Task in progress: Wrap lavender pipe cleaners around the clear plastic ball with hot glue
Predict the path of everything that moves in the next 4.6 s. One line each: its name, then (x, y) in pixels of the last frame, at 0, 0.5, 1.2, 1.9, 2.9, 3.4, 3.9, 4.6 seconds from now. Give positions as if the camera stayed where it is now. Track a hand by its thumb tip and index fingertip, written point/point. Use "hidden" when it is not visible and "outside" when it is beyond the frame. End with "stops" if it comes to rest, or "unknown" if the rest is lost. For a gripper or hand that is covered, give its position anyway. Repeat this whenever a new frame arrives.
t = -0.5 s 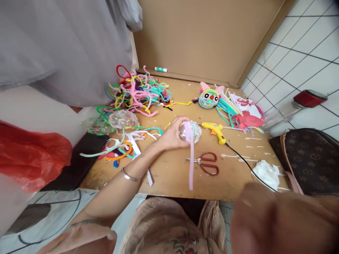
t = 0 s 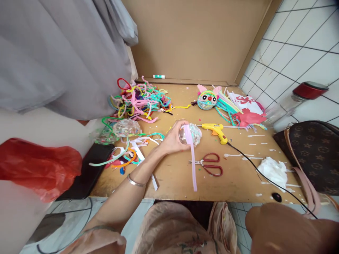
lavender pipe cleaner: (193, 154) (190, 150) (198, 149) (211, 140) (198, 159) (193, 160) (184, 144) (182, 137)
left hand: (193, 147)/(188, 124) (193, 146)/(188, 124) (192, 146)/(189, 125) (193, 146)/(189, 125) (193, 151)/(194, 128) (193, 151)/(195, 129) (193, 145)/(186, 125) (190, 141)/(183, 123)

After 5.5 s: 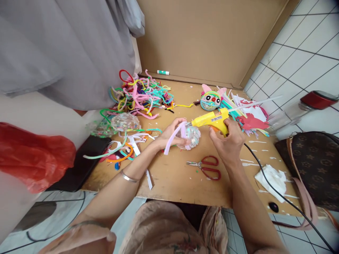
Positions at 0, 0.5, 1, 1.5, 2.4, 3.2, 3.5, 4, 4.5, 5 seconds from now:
lavender pipe cleaner: (175, 133) (177, 135) (178, 135) (177, 135) (178, 136) (178, 136) (179, 137) (179, 137) (181, 139) (195, 146)
yellow hot glue gun: (214, 120) (213, 120) (213, 120) (213, 120) (214, 120) (213, 120) (214, 120) (222, 118) (214, 129) (213, 132)
right hand: (212, 128)/(219, 123) (212, 128)/(219, 123) (212, 128)/(219, 124) (213, 129)/(218, 124) (213, 128)/(219, 124) (214, 129)/(219, 123) (215, 128)/(220, 124) (218, 126)/(225, 123) (213, 132)/(221, 131) (190, 137)/(181, 132)

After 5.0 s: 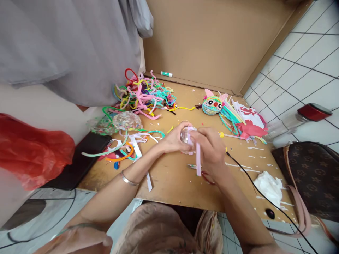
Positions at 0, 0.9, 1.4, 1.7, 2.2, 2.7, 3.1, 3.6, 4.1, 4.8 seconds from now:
lavender pipe cleaner: (198, 150) (206, 152) (205, 155) stops
right hand: (195, 141)/(186, 135) (198, 144)/(193, 143) (197, 146)/(193, 145) (195, 146)/(192, 145) (195, 147)/(192, 146) (195, 146)/(192, 145) (196, 145)/(193, 144) stops

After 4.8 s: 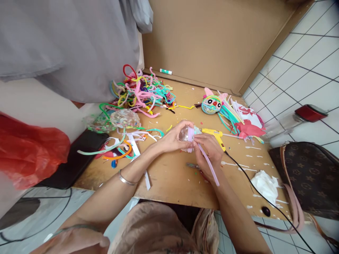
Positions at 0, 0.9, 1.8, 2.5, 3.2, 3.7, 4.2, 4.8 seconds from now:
lavender pipe cleaner: (203, 154) (204, 154) (193, 152) (181, 137) (179, 136) (178, 138) stops
yellow hot glue gun: (216, 135) (216, 135) (216, 135) (214, 134) (225, 126) (218, 129) stops
left hand: (195, 145)/(193, 130) (195, 146)/(194, 132) (191, 149)/(193, 130) (191, 144)/(186, 126) (191, 144)/(186, 126) (190, 146)/(186, 127) stops
right hand: (195, 143)/(193, 142) (195, 143)/(192, 142) (196, 142)/(192, 138) (213, 134)/(221, 137) (219, 132)/(230, 130) (214, 136)/(221, 140) stops

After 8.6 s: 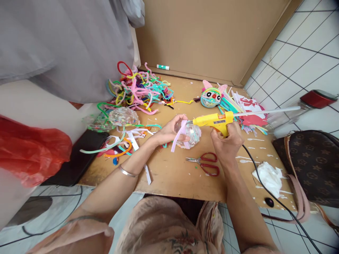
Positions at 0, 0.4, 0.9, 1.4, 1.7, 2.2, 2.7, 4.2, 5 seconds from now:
lavender pipe cleaner: (178, 134) (179, 134) (179, 134) (179, 134) (180, 134) (182, 133) (198, 140) (197, 144) (198, 144)
yellow hot glue gun: (217, 122) (214, 122) (216, 122) (216, 121) (221, 119) (219, 127) (221, 130) stops
right hand: (217, 129)/(219, 132) (215, 131)/(218, 132) (216, 131)/(219, 133) (213, 130)/(221, 133) (214, 126)/(224, 126) (218, 130)/(228, 128) (195, 138)/(188, 134) (195, 143)/(188, 141) (196, 143)/(187, 139)

